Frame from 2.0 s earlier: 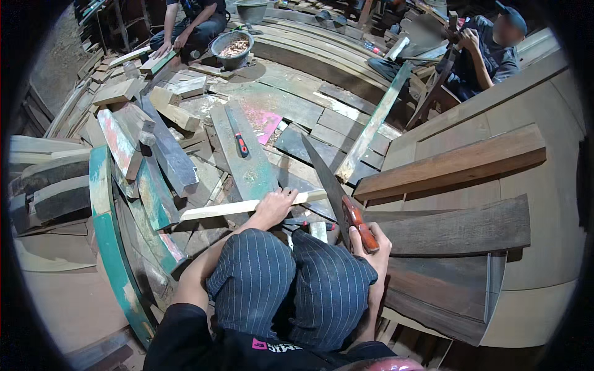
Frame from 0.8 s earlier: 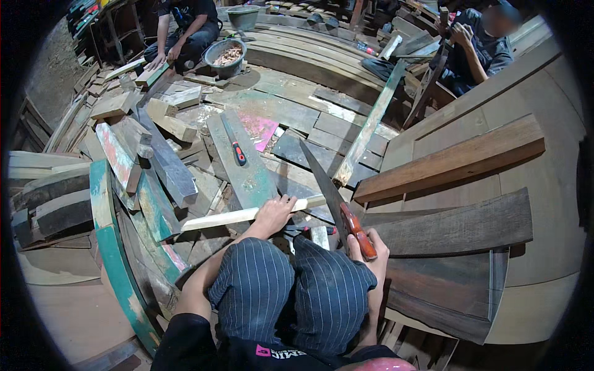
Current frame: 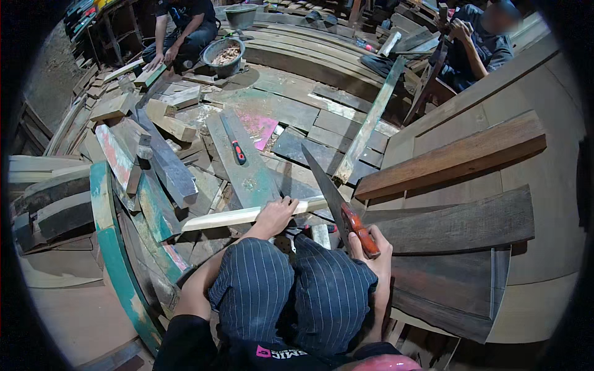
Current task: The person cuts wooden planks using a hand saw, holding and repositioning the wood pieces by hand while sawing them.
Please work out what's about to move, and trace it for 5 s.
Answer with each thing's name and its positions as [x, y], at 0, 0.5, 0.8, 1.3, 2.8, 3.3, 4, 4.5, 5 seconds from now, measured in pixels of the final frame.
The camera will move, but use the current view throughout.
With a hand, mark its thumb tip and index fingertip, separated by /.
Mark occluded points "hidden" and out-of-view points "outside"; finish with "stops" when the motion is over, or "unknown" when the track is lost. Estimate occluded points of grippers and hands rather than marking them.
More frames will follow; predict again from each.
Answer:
hand saw with red-brown handle: [338, 204] [332, 192] [333, 191] [333, 192] [331, 168] [336, 185] [336, 188] [336, 181] [367, 163]
pale wooden plank: [252, 214] [251, 213] [253, 211] [254, 209] [245, 204] [247, 201] [247, 204] [246, 204] [252, 204]
left hand: [292, 217]/[293, 201] [288, 212]/[288, 198] [292, 209]/[290, 197] [292, 210]/[290, 195] [285, 193]/[280, 177] [293, 203]/[288, 185] [293, 205]/[287, 189] stops
right hand: [352, 234]/[362, 240] [349, 223]/[359, 224] [344, 232]/[351, 233] [344, 240]/[347, 240] [345, 193]/[348, 190] [347, 223]/[351, 221] [348, 223]/[352, 222] [348, 201]/[349, 198] [380, 187]/[382, 186]

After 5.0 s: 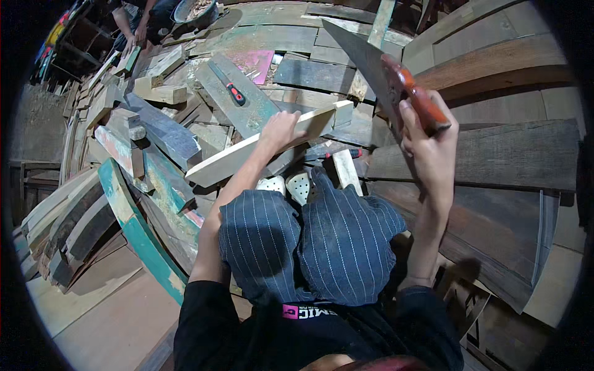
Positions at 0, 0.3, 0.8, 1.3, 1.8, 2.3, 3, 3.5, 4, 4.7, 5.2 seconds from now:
hand saw with red-brown handle: [381, 74] [358, 109] [349, 125] [362, 117] [369, 164] [342, 128] [346, 115] [352, 132] [375, 169] stops
pale wooden plank: [264, 145] [262, 144] [261, 143] [263, 151] [271, 167] [266, 161] [267, 152] [263, 153] [262, 147] [263, 150] [265, 154]
left hand: [304, 133]/[295, 119] [308, 132]/[295, 112] [309, 133]/[289, 115] [313, 141]/[300, 127] [304, 156]/[309, 142] [299, 152]/[306, 138] [296, 146]/[302, 132] [296, 145]/[301, 131] [294, 140]/[299, 126] [294, 138]/[299, 123] [296, 147]/[302, 131]
right hand: [402, 103]/[405, 101] [377, 156]/[383, 154] [365, 179]/[373, 177] [388, 153]/[395, 159] [395, 218]/[403, 214] [353, 174]/[361, 170] [361, 155]/[366, 156] [369, 174]/[376, 174] [403, 230]/[410, 227] stops

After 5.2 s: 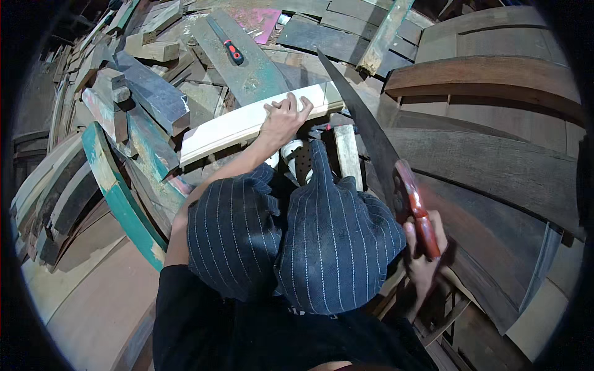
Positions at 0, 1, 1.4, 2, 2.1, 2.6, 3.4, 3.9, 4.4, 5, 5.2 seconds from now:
hand saw with red-brown handle: [381, 148] [347, 113] [346, 119] [341, 105] [339, 103] [339, 90] [342, 112] [338, 120] [340, 122] [341, 115] [340, 120]
left hand: [292, 115]/[300, 99] [289, 133]/[301, 101] [306, 134]/[306, 94] [307, 123]/[308, 85] [306, 123]/[307, 86] [309, 120]/[298, 81] [304, 118]/[294, 79] stops
right hand: [403, 225]/[413, 216] [362, 169]/[368, 169] [359, 180]/[366, 179] [349, 156]/[358, 153] [348, 156]/[356, 153] [351, 145]/[357, 145] [349, 171]/[358, 169] [350, 198]/[359, 195] [359, 207]/[362, 210] [358, 181]/[358, 181] [358, 193]/[361, 193]

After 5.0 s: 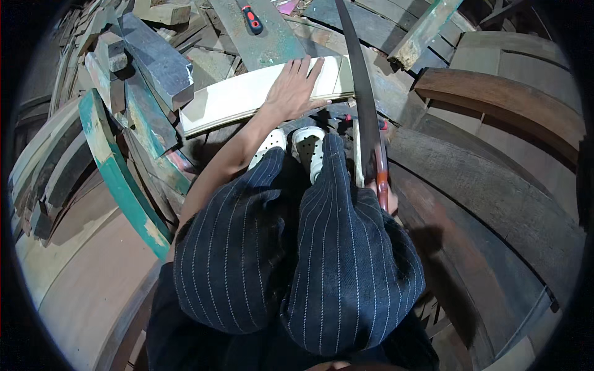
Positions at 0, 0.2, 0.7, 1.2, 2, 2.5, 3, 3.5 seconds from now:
hand saw with red-brown handle: [366, 107] [363, 112] [381, 112] [359, 78] [377, 111] [369, 80] [372, 86] [373, 63]
right hand: [372, 181]/[372, 181] [369, 193]/[372, 194] [374, 201]/[376, 197] [364, 132]/[361, 138] [375, 184]/[372, 181] [375, 136]/[371, 145] [368, 142]/[366, 147] [356, 124]/[356, 127]

